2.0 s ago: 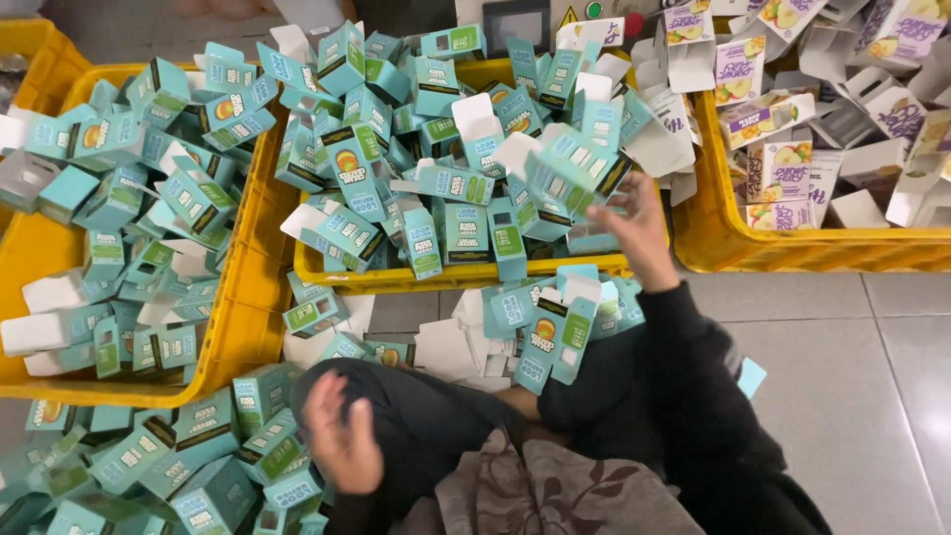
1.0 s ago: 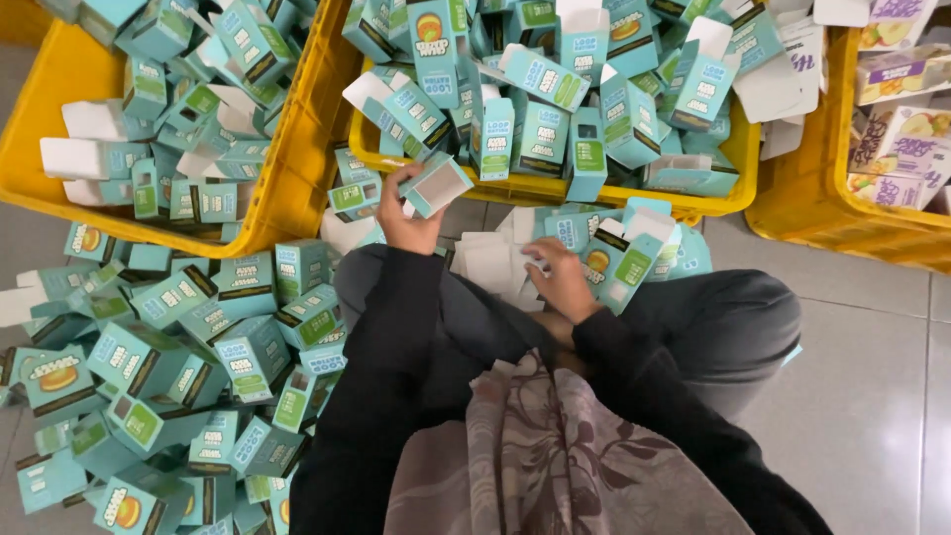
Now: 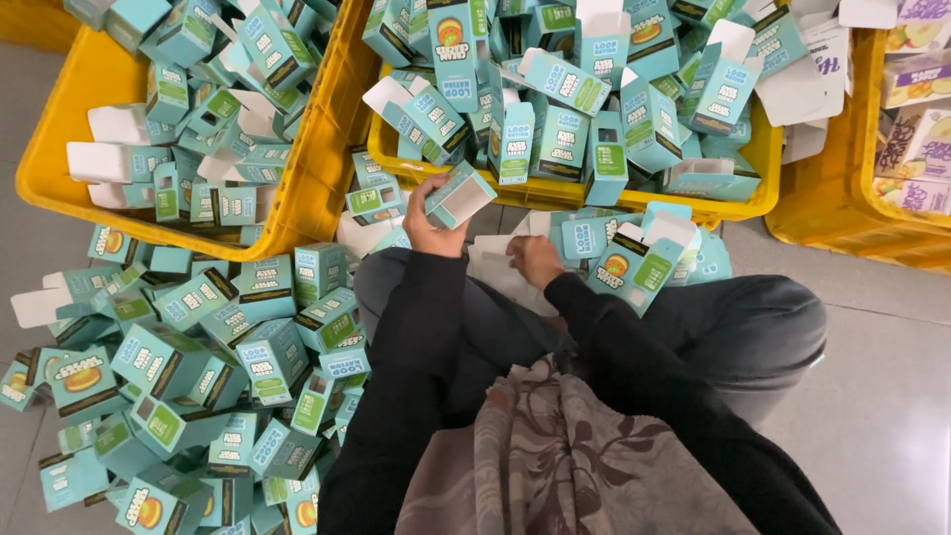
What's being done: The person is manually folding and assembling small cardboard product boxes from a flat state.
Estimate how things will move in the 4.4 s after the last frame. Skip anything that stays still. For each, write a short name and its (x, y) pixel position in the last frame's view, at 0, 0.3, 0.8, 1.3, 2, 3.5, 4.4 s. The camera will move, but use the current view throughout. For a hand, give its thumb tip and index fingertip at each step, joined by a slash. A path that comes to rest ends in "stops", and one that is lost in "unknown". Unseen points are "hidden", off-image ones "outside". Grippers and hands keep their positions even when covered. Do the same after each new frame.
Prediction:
teal cardboard product box: (459, 196) (450, 191) (447, 186) (445, 188) (459, 198) (470, 196) (527, 241)
white cardboard insert: (493, 259) (514, 243) (499, 256) (495, 259) (502, 259) (486, 198) hidden
left hand: (475, 203)/(446, 185) (478, 202)/(438, 180) (479, 202)/(432, 178) (479, 204)/(431, 178) (486, 211)/(448, 185) (475, 203)/(460, 180) (544, 273)/(475, 205)
right hand: (512, 264)/(510, 254) (525, 237)/(523, 225) (514, 255)/(517, 262) (522, 264)/(510, 239) (521, 266)/(508, 251) (500, 202)/(480, 184) (549, 245)/(558, 189)

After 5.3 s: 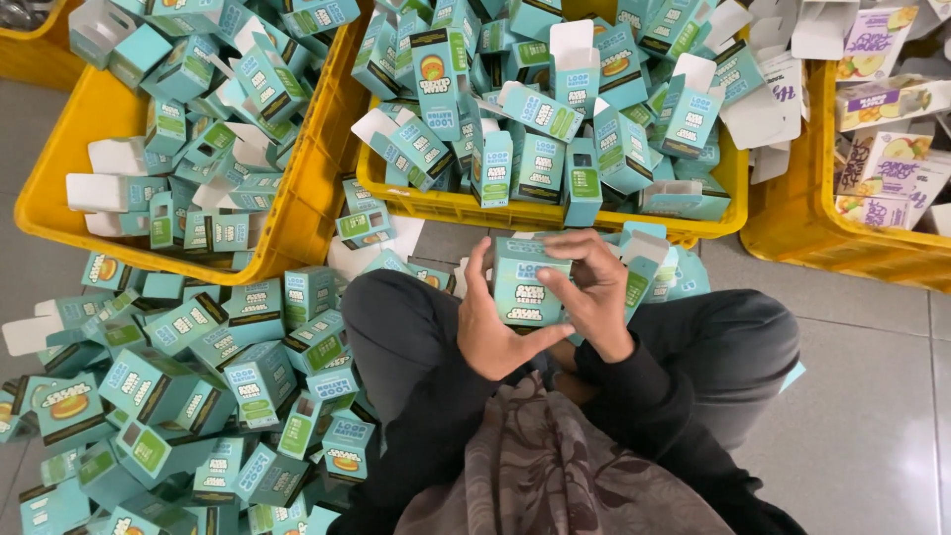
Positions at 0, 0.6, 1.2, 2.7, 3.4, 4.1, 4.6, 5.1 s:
teal cardboard product box: (529, 282) (528, 289) (526, 292) (178, 370) (207, 399) (234, 425) stops
teal cardboard product box: (736, 70) (736, 70) (736, 70) (736, 70) (703, 55) (412, 217) stops
left hand: (563, 318)/(482, 235) (554, 326)/(469, 235) (559, 330)/(474, 241) (279, 323)/(209, 310) (409, 284)/(360, 255) (447, 215)/(390, 202) (440, 205)/(383, 211) (442, 211)/(378, 213)
right hand: (542, 270)/(549, 252) (540, 261)/(534, 246) (528, 292)/(523, 263) (729, 133)/(736, 112) (766, 78)/(744, 80) (507, 260)/(497, 254) (492, 298)/(489, 274) (487, 274)/(493, 283)

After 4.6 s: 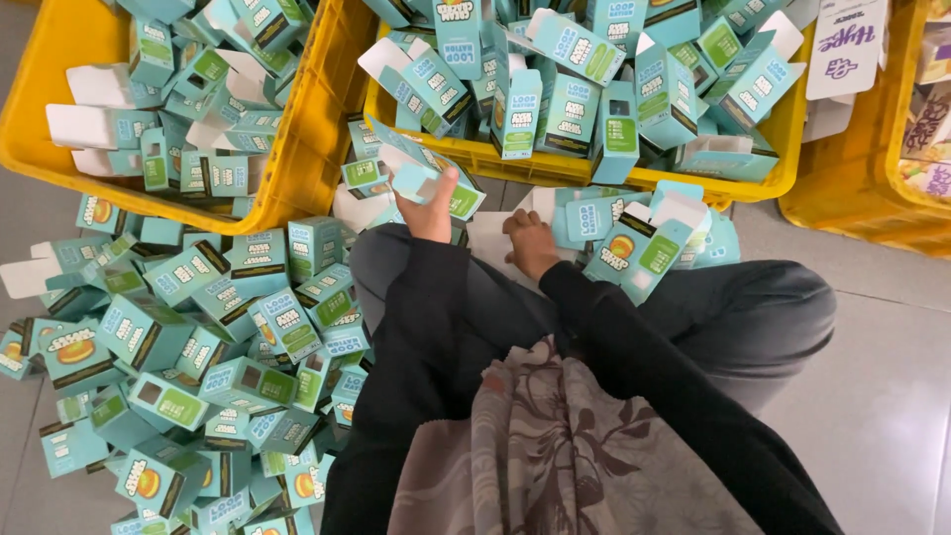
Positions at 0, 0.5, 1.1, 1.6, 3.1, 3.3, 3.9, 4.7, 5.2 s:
teal cardboard product box: (426, 174) (426, 170) (429, 173) (440, 173) (528, 215) (530, 216) (531, 200) (531, 216) (525, 216)
white cardboard insert: (489, 235) (489, 235) (492, 234) (495, 233) (551, 225) (544, 219) (531, 209) hidden hidden
left hand: (462, 157)/(397, 160) (464, 162)/(392, 161) (470, 161)/(397, 158) (489, 181)/(406, 160) (543, 235)/(511, 183) (537, 231)/(503, 175) (521, 213)/(497, 170) (523, 195)/(505, 194) (520, 204)/(498, 196)
right hand: (510, 257)/(507, 231) (507, 233)/(513, 244) (510, 247)/(510, 215) (512, 246)/(508, 234) (539, 235)/(550, 200) (530, 224)/(551, 185) (507, 224)/(521, 189) (532, 210)/(528, 204) (523, 229)/(512, 204)

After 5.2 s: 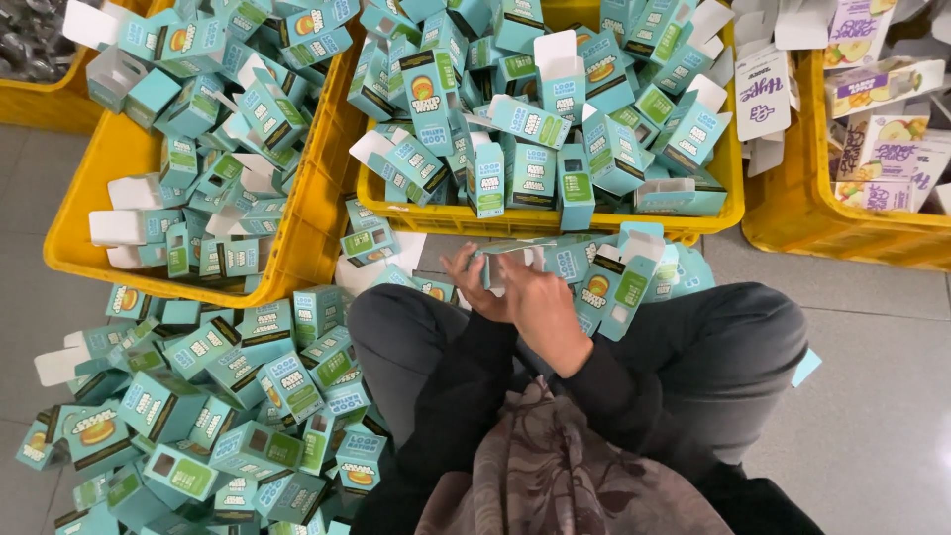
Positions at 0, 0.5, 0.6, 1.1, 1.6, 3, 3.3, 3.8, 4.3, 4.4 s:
teal cardboard product box: (508, 267) (513, 269) (513, 269) (505, 263) (527, 274) (537, 306) (535, 291) stops
left hand: (502, 257)/(482, 252) (506, 275)/(475, 245) (515, 275)/(477, 249) (507, 248)/(473, 243) (520, 272)/(494, 234) (516, 281)/(524, 279) (555, 308)/(482, 248) (562, 326)/(494, 243) stops
right hand: (506, 278)/(494, 257) (517, 289)/(518, 244) (519, 286)/(515, 248) (505, 287)/(497, 257) (551, 286)/(558, 238) (563, 279)/(564, 264) (561, 268)/(557, 261) (554, 265)/(547, 258) (543, 265)/(537, 249) (547, 265)/(537, 250)

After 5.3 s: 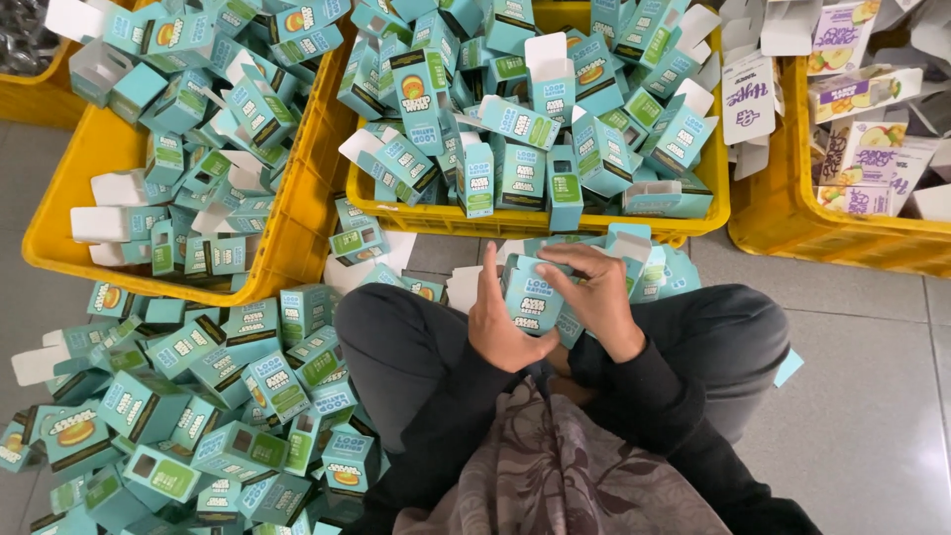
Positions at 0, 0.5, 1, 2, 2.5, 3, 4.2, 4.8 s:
teal cardboard product box: (533, 294) (531, 294) (529, 288) (537, 300) (542, 300) (548, 304) (546, 303) (380, 284)
left hand: (553, 326)/(490, 241) (556, 323)/(497, 240) (550, 321)/(485, 236) (561, 331)/(510, 253) (561, 333)/(530, 267) (567, 337)/(534, 270) (564, 328)/(527, 261) (433, 296)/(342, 262)
right hand: (545, 263)/(539, 246) (551, 265)/(536, 248) (578, 263)/(546, 243) (581, 273)/(557, 255) (587, 280)/(559, 260) (585, 278)/(568, 265) (550, 281)/(542, 257) (558, 300)/(582, 230)

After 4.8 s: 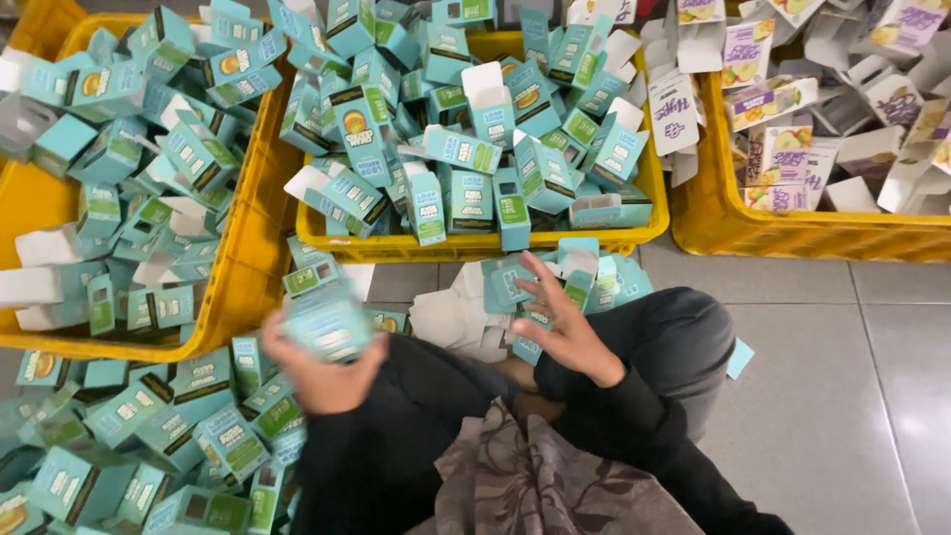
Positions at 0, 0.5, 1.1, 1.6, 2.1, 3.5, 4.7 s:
teal cardboard product box: (327, 322) (237, 391) (119, 482) stops
teal cardboard product box: (614, 153) (614, 153) (618, 145) (602, 136) (594, 135) (333, 275) (331, 272)
white cardboard insert: hidden hidden (441, 312) (441, 312) (441, 312) (432, 325) (424, 322)
right hand: (509, 322)/(526, 249) (592, 284)/(589, 255) (602, 161)/(627, 161) (588, 145)/(614, 124) (597, 170)/(615, 109) (461, 350)/(442, 311) (440, 321)/(433, 314)

